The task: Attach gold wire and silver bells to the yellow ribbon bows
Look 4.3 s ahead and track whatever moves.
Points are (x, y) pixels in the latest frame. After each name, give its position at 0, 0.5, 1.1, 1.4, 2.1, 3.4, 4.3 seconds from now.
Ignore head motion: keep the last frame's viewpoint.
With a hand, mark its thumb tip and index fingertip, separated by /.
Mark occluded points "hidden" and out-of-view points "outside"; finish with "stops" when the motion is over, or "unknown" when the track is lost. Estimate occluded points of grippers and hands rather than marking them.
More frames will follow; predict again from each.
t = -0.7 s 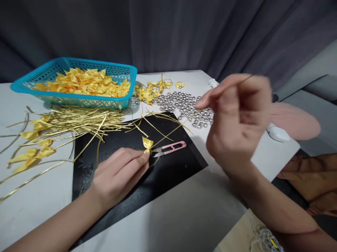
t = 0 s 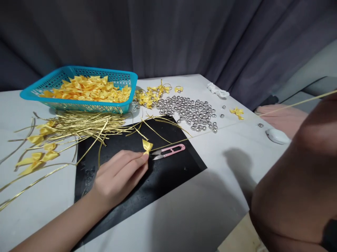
yellow ribbon bow: (147, 148) (144, 150) (125, 148) (125, 148) (125, 148) (125, 148) (140, 160)
small silver bell: hidden hidden hidden hidden (164, 119) (148, 153) hidden
needle with yellow thread: (196, 123) (208, 119) (167, 136) (150, 143) (144, 147) (142, 144) (205, 115)
left hand: (145, 160)/(151, 161) (143, 160)/(144, 165) (149, 151)/(156, 150) (144, 149)/(149, 156) (139, 156)/(142, 161) (147, 158)/(149, 160) (141, 155)/(143, 155)

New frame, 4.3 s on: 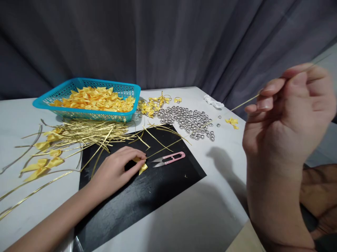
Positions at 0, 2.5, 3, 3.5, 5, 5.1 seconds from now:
yellow ribbon bow: (143, 167) (137, 154) (144, 155) (141, 155) (143, 157) (144, 157)
small silver bell: hidden (144, 146) (144, 161) (141, 160) (144, 162) hidden
needle with yellow thread: (203, 127) hidden hidden (178, 158) (154, 164) (154, 164)
left hand: (144, 162)/(145, 162) (133, 147)/(133, 149) (143, 158)/(141, 151) (140, 154)/(142, 150) (144, 157)/(139, 160) (144, 158)/(139, 160)

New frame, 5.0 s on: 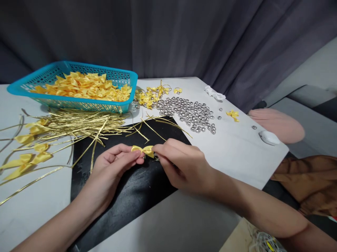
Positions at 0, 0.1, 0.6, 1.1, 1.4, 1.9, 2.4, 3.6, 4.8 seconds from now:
yellow ribbon bow: (143, 150) (143, 151) (143, 151) (144, 151) (145, 151) (145, 150) (145, 154) (148, 157) (140, 149)
needle with yellow thread: (155, 158) (155, 158) (155, 159) hidden hidden hidden (149, 161) hidden (166, 149)
left hand: (143, 151)/(138, 154) (143, 151)/(138, 154) (144, 151)/(139, 153) (143, 151)/(139, 151) (145, 151)/(142, 148) (142, 153)/(142, 151) (133, 180)/(150, 162) (137, 179)/(156, 164) (138, 163)/(143, 159)
right hand: (162, 155)/(155, 160) (161, 156)/(155, 161) (162, 156)/(156, 162) (163, 158)/(156, 162) (162, 158)/(155, 162) (161, 160)/(152, 166) (157, 173)/(147, 169) (153, 166)/(154, 157) (179, 93)/(192, 116)

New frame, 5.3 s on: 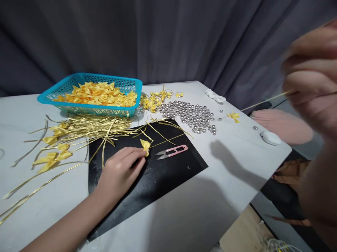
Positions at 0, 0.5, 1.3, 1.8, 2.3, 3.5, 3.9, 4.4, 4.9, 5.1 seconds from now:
yellow ribbon bow: (146, 147) (143, 142) (145, 143) (143, 143) (140, 140) (145, 143) (146, 144) (142, 143) (144, 149) (146, 149)
needle with yellow thread: (187, 133) (202, 125) (175, 139) (162, 145) (165, 146) hidden hidden hidden hidden hidden
left hand: (144, 157)/(147, 156) (143, 150)/(144, 148) (144, 145)/(142, 144) (143, 143)/(142, 143) (139, 140)/(137, 140) (144, 145)/(140, 145) (148, 148)/(143, 146) (150, 151)/(148, 150) (147, 150)/(140, 139) (149, 151)/(147, 143)

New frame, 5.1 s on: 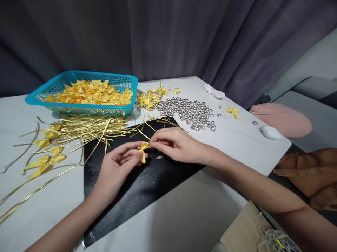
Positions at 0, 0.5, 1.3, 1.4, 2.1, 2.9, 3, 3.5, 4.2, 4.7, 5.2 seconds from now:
yellow ribbon bow: (143, 150) (150, 150) (145, 150) (146, 150) (140, 155) (137, 153) stops
gold wire strip: hidden hidden hidden hidden hidden (122, 130) (122, 129) (136, 160) (139, 172) (149, 165) (152, 181)
left hand: (146, 151)/(144, 143) (149, 152)/(150, 149) (150, 154)/(146, 149) (149, 154)/(145, 149) (141, 156)/(138, 150) (106, 132)/(107, 135) (112, 133)/(114, 139) (131, 140)/(142, 137) (130, 150)/(145, 155) (143, 152)/(142, 163) (154, 177)/(143, 189)
right hand: (151, 145)/(151, 151) (152, 139)/(156, 144) (143, 154)/(146, 151) (143, 154)/(147, 151) (142, 152)/(146, 154) (134, 120)/(134, 122) (136, 117)/(134, 117) (157, 182)/(151, 182) (157, 165)/(158, 169) (156, 162)/(155, 160) (154, 183)/(152, 178)

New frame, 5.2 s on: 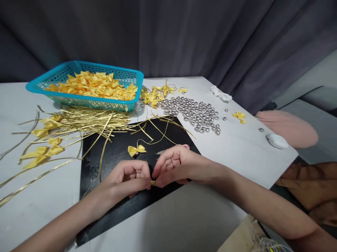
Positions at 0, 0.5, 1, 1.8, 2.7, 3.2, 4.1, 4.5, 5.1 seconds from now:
yellow ribbon bow: (137, 150) (137, 150) (137, 150) (137, 150) (138, 155) (137, 155) (136, 156) stops
gold wire strip: (153, 183) (152, 179) (152, 175) (144, 171) (142, 147) (142, 148) (141, 150) (141, 150) (145, 153)
left hand: (154, 178)/(142, 190) (159, 179)/(145, 191) (153, 170)/(146, 185) (136, 149)/(130, 148) (143, 153)/(139, 156) (146, 155)/(141, 158) (145, 155)/(138, 158) (144, 157)/(138, 158) (144, 161)/(139, 161)
right hand: (154, 186)/(152, 179) (152, 188)/(152, 187) (153, 176)/(153, 174) (152, 174)/(155, 176) (144, 152)/(145, 155) (145, 152)/(146, 155) (142, 153)/(145, 155) (144, 154)/(144, 153) (147, 155)/(139, 155)

